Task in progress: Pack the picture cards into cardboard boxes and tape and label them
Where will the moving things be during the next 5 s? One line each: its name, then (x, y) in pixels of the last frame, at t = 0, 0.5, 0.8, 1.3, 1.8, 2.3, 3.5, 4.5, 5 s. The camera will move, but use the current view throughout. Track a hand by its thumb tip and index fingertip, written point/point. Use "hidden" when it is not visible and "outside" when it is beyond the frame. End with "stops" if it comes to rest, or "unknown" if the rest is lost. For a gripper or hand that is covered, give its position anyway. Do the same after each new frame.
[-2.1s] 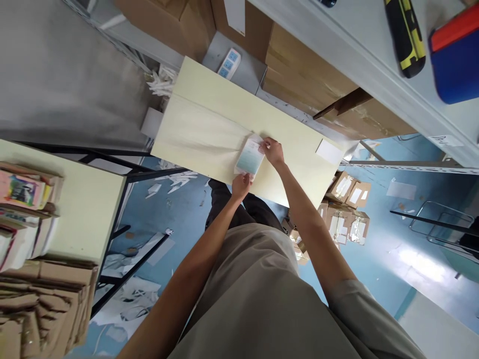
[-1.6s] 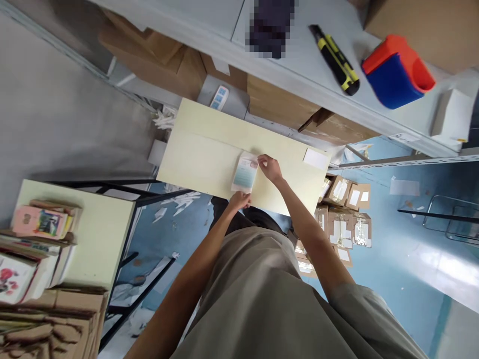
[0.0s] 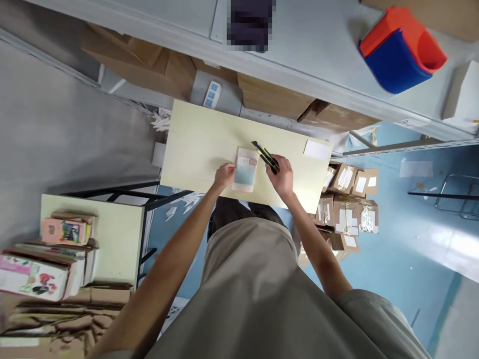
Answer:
yellow and black utility knife: (266, 158) (249, 172) (240, 164) (236, 158) (234, 159) (230, 178) (318, 86) (331, 43) (331, 43)
left hand: (234, 170)/(236, 168) (231, 170)/(238, 165) (226, 163)/(236, 156) (226, 162)/(237, 153) (222, 161)/(236, 152) (223, 162)/(236, 154) (286, 103)/(297, 100) (241, 136)/(247, 133) (242, 180)/(240, 175)
right hand: (268, 164)/(267, 155) (246, 180)/(250, 170) (237, 169)/(242, 159) (234, 165)/(239, 154) (235, 166)/(239, 155) (231, 187)/(232, 176) (312, 106)/(327, 76) (292, 116)/(287, 106) (253, 175)/(254, 174)

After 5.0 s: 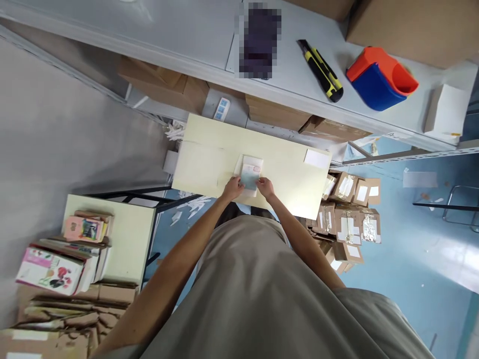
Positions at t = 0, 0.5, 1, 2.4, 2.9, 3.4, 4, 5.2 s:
foam-wrapped pack of picture cards: (251, 176) (252, 175) (270, 181) (274, 182) (273, 185) (265, 182) (236, 177) (198, 143)
left hand: (246, 185)/(245, 181) (248, 181)/(246, 180) (251, 176)/(260, 174) (266, 180)/(258, 164) (261, 185)/(259, 173) (268, 192)/(262, 178) (226, 183)/(233, 171) (194, 152)/(197, 143)

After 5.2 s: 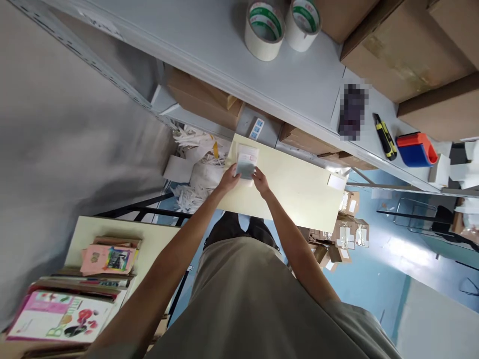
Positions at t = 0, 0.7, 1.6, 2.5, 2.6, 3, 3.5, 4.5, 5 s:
small cardboard box with white labels: hidden outside outside outside outside outside (197, 278) (281, 205) (289, 197)
left hand: (244, 172)/(241, 161) (212, 245)/(203, 227) outside outside outside outside (147, 351)/(136, 337) (253, 219)/(249, 213) (267, 196)/(262, 193)
right hand: (248, 171)/(251, 165) (242, 239)/(235, 216) outside outside outside outside (240, 320)/(235, 295) (318, 226)/(314, 215) (319, 215)/(317, 212)

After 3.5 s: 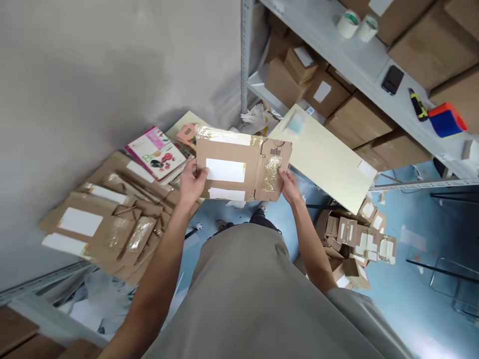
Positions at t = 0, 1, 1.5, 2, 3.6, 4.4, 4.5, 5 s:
small cardboard box with white labels: (241, 167) (321, 143) (327, 145) (334, 150) (340, 152) (343, 148) stops
left hand: (207, 169)/(203, 161) (299, 133)/(296, 130) (309, 133)/(306, 131) (318, 139)/(314, 139) (326, 140)/(322, 141) (328, 136)/(326, 138) (328, 136)/(327, 138) (340, 147)/(335, 140)
right hand: (280, 169)/(275, 168) (350, 152)/(346, 153) (350, 153)/(347, 160) (354, 162)/(353, 163) (357, 156)/(353, 160) (359, 160)/(354, 160) (359, 159)/(354, 159) (345, 160)/(348, 156)

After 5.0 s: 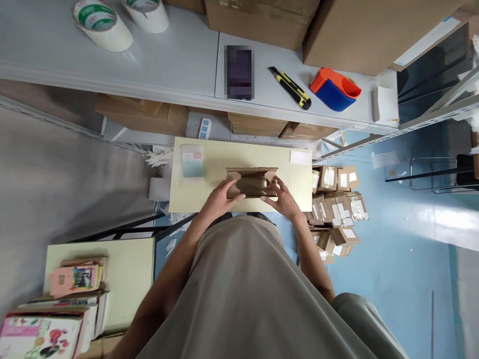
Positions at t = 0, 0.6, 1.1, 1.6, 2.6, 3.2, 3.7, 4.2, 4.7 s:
small cardboard box with white labels: (251, 182) (251, 182) (251, 185) (249, 177) (247, 176) stops
orange and blue tape dispenser: (335, 90) (335, 90) (335, 90) (335, 90) (335, 90) (335, 90) (333, 88) (300, 139) (242, 168)
left hand: (243, 195)/(238, 180) (239, 185)/(227, 165) (231, 184)/(230, 180) (229, 177)/(226, 173) (228, 172)/(225, 172) (277, 126)/(276, 124) (316, 125)/(317, 128) (283, 163)/(283, 161) (228, 184)/(233, 180)
right hand: (261, 197)/(265, 181) (273, 186)/(277, 168) (270, 186)/(268, 181) (269, 177)/(268, 174) (269, 175)/(268, 175) (318, 129)/(315, 120) (330, 100)/(335, 87) (301, 156)/(300, 148) (237, 183)/(249, 173)

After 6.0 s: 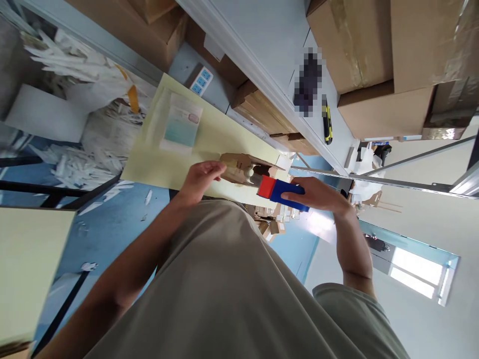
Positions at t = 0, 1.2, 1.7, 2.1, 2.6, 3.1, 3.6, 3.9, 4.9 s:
small cardboard box with white labels: (245, 170) (249, 174) (250, 177) (249, 179) (253, 180) (256, 181) (258, 182) (259, 181) (257, 178)
orange and blue tape dispenser: (281, 191) (271, 182) (267, 183) (266, 189) (269, 191) (284, 194) (274, 186) (272, 185) hidden
left hand: (231, 167)/(226, 171) (245, 194)/(244, 148) (245, 187)/(256, 155) (244, 187)/(254, 157) (242, 184)/(256, 164) (241, 186)/(251, 168) (242, 185)/(243, 167) (242, 181)/(232, 177) (238, 186)/(231, 181)
right hand: (277, 195)/(290, 196) (266, 183)/(284, 188) (261, 185)/(278, 189) (262, 190)/(278, 194) (264, 192)/(280, 197) (280, 194)/(292, 197) (272, 188)/(276, 185) (271, 187)/(273, 181) unknown

